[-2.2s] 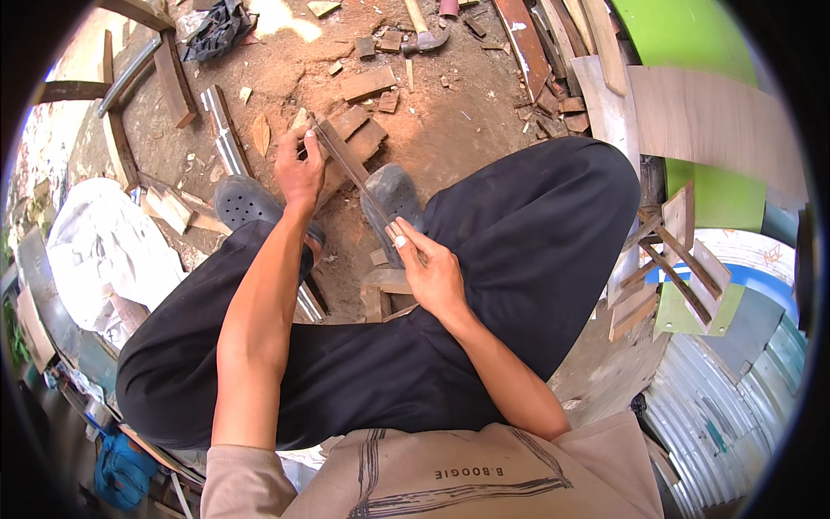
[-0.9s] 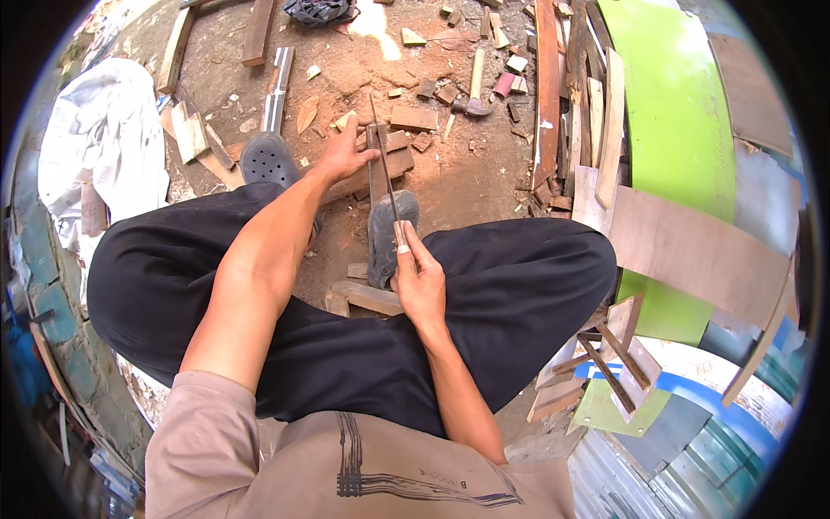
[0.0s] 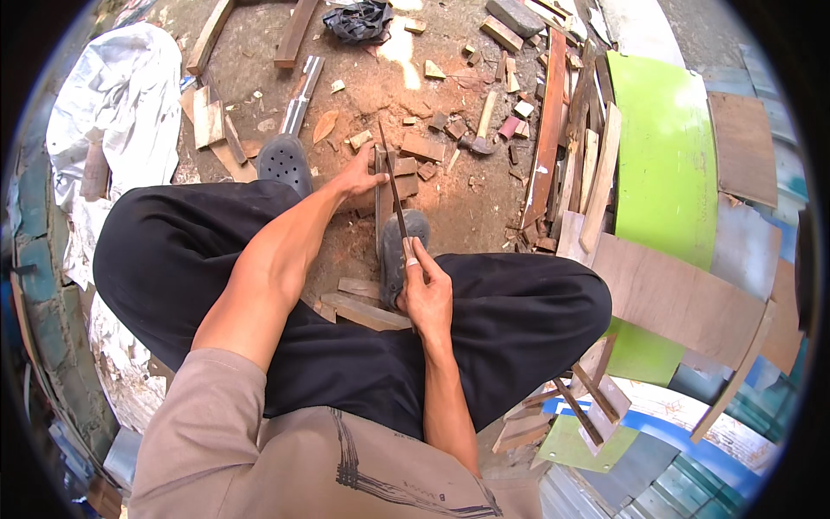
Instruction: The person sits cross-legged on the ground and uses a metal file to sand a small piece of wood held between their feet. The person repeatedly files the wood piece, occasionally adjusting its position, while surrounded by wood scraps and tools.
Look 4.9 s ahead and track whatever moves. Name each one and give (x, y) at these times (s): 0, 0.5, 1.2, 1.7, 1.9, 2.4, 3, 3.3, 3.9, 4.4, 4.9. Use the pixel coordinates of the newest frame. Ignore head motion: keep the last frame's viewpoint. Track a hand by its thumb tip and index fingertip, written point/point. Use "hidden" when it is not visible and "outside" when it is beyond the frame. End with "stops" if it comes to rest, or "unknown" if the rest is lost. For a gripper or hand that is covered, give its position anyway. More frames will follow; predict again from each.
hand saw with wooden handle: (398, 210) (393, 208) (393, 218) (400, 220) (395, 162) (393, 152) (392, 190) (396, 193) (405, 199) (415, 189) (427, 199)
left hand: (388, 179)/(374, 141) (385, 182)/(371, 145) (367, 153)/(363, 150) (368, 152)/(363, 150) (371, 152)/(365, 149) (369, 151)/(363, 148) (369, 153)/(364, 150) (375, 156)/(373, 148) (400, 187)/(378, 136) (413, 179)/(388, 127) (400, 161)/(391, 133)
right hand: (412, 260)/(414, 244) (402, 261)/(404, 243) (393, 276)/(396, 254) (402, 267)/(407, 247) (392, 218)/(393, 207) (390, 199)/(389, 189) (392, 242)/(394, 230) (406, 272)/(411, 254) (413, 264)/(432, 234) (421, 251)/(436, 222) (435, 262)/(448, 234)

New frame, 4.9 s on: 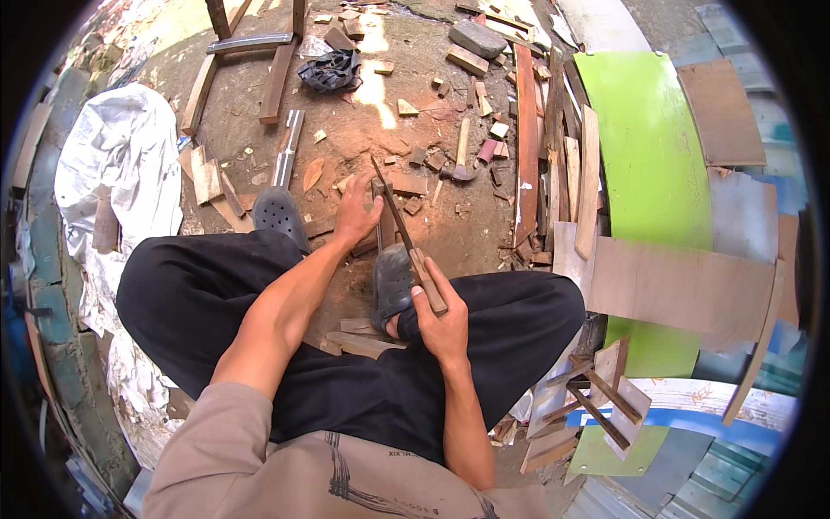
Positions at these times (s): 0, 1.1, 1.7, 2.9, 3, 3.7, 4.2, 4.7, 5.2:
hand saw with wooden handle: (403, 231) (402, 194) (399, 203) (406, 246) (393, 193) (406, 273) (401, 271) (402, 275) (397, 246)
left hand: (383, 199)/(371, 174) (368, 188)/(365, 184) (361, 191)/(359, 186) (367, 194)/(365, 188) (367, 195)/(365, 190) (368, 198)/(366, 193) (370, 199)/(367, 193) (375, 197)/(371, 191) (377, 195)/(375, 190)
right hand: (418, 288)/(429, 261) (395, 245)/(405, 219) (390, 268)/(401, 233) (409, 312)/(420, 266) (393, 264)/(400, 227) (420, 339)/(424, 295) (418, 340)/(420, 292) (419, 340)/(421, 299) (418, 313)/(423, 273)

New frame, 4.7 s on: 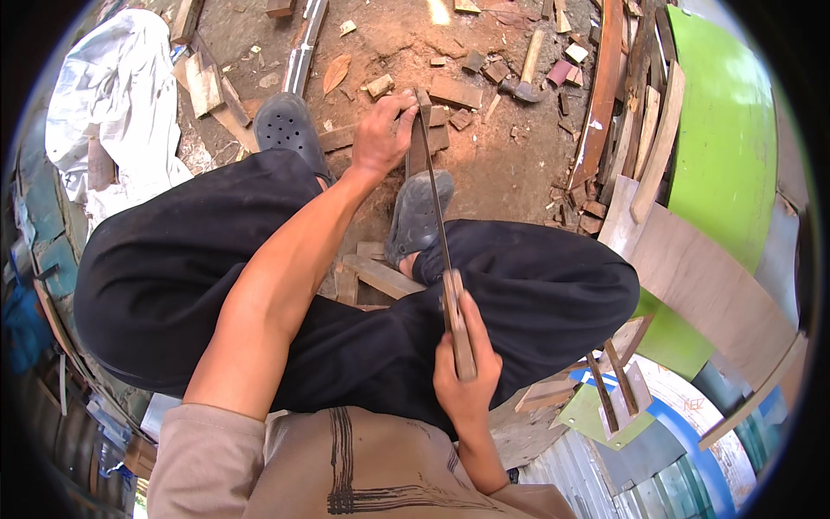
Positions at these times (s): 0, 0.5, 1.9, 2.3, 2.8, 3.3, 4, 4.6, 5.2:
hand saw with wooden handle: (441, 231) (439, 189) (444, 216) (432, 146) (423, 177) (428, 179) (445, 238) (430, 147) (425, 125)
left hand: (416, 110)/(412, 102) (420, 108)/(418, 100) (415, 108)/(412, 100) (406, 118)/(414, 101) (394, 121)/(407, 103) (398, 124)/(408, 104) (405, 128)/(412, 104) (407, 130)/(419, 105) (383, 136)/(381, 116)
right hand: (448, 317)/(461, 270) (453, 280)/(469, 233) (451, 303)/(470, 251) (439, 233)/(455, 179) (431, 268)/(444, 214) (443, 267)/(458, 216) (456, 339)/(470, 294) (446, 228)/(460, 182) (438, 216)/(452, 169)

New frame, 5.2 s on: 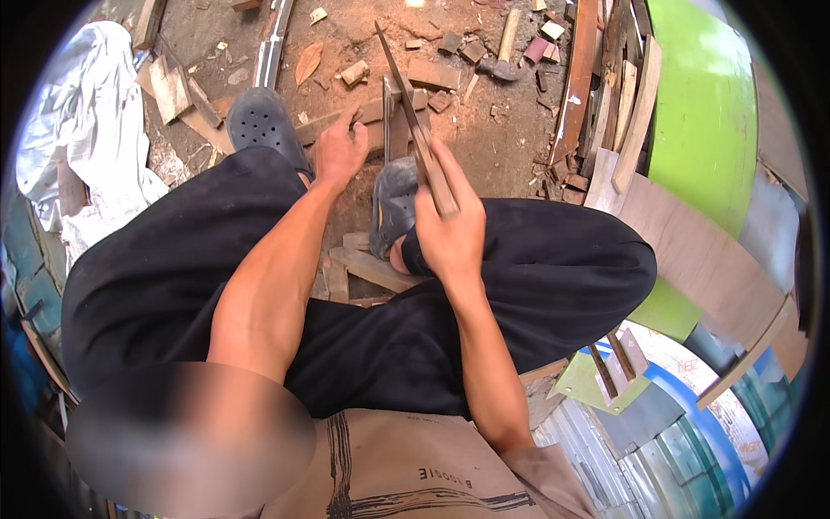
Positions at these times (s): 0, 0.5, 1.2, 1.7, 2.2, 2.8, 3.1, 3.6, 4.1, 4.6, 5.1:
hand saw with wooden handle: (409, 110) (405, 102) (445, 216) (436, 195) (435, 205) (408, 105) (440, 220) (440, 221) (439, 230) (439, 226) (432, 223)
left hand: (359, 125)/(355, 104) (384, 152)/(361, 111) (401, 158)/(372, 112) (399, 156)/(373, 112) (398, 155)/(372, 111) stops
right hand: (430, 203)/(440, 154) (423, 187)/(433, 145) (465, 304)/(474, 256) (454, 276)/(464, 229) (455, 286)/(464, 236) (428, 194)/(434, 144) (457, 304)/(468, 255) (453, 301)/(459, 254) (455, 317)/(462, 271) (459, 309)/(466, 260) (449, 305)/(458, 258)

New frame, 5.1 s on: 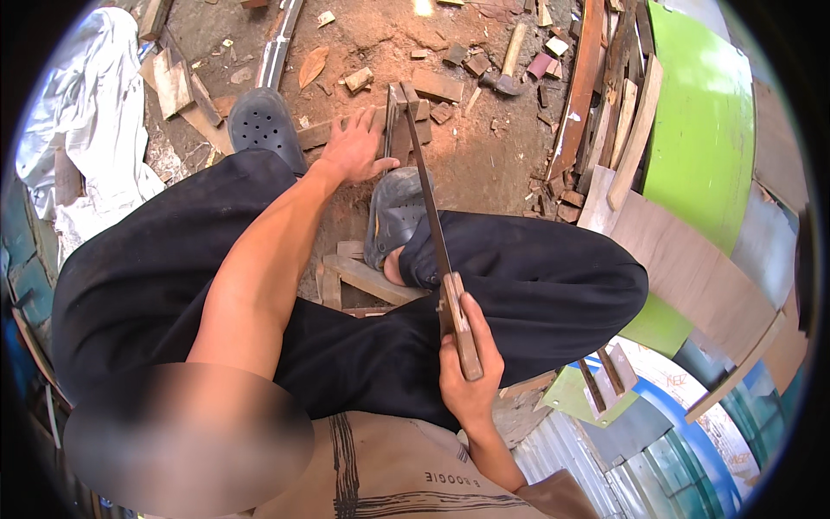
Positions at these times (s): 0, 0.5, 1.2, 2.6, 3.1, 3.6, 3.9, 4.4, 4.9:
hand saw with wooden handle: (436, 235) (442, 246) (424, 92) (420, 125) (419, 129) (418, 140) (430, 201) (429, 197) (435, 229)
right hand: (447, 318)/(459, 271) (449, 326)/(463, 279) (431, 170)/(446, 126) (437, 218)/(450, 170) (431, 226)/(442, 184) (436, 233)/(448, 188) (441, 285)/(453, 241) (441, 282)/(455, 232) (444, 312)/(458, 267)

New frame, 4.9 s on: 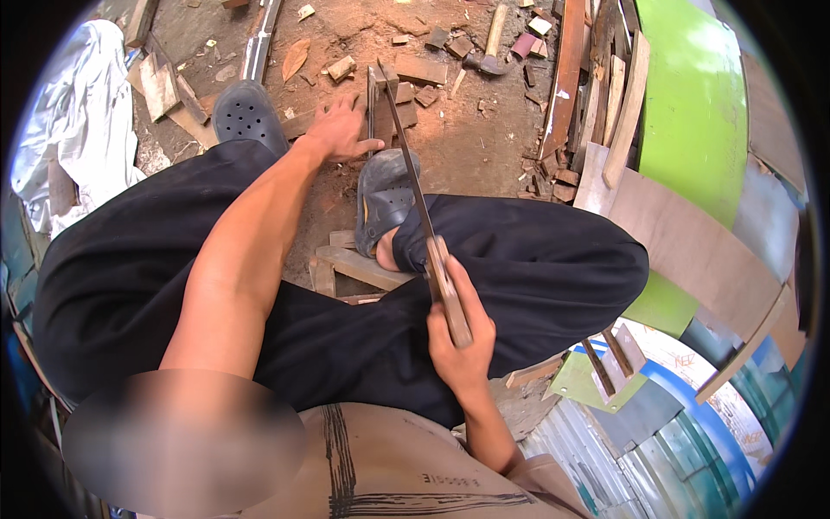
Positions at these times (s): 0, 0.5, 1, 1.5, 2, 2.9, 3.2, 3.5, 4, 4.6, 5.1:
hand saw with wooden handle: (421, 206) (424, 212) (427, 220) (419, 199) (416, 202) (409, 149) (404, 115) (434, 225) (440, 238) (407, 167) (403, 161)
right hand: (437, 293)/(448, 244) (445, 300)/(456, 249) (445, 310)/(455, 262) (437, 282)/(446, 230) (433, 288)/(443, 237) (434, 242)/(440, 193) (430, 192)/(436, 144) (455, 323)/(464, 273) (458, 329)/(466, 282) (438, 262)/(445, 208) (433, 257)/(440, 202)

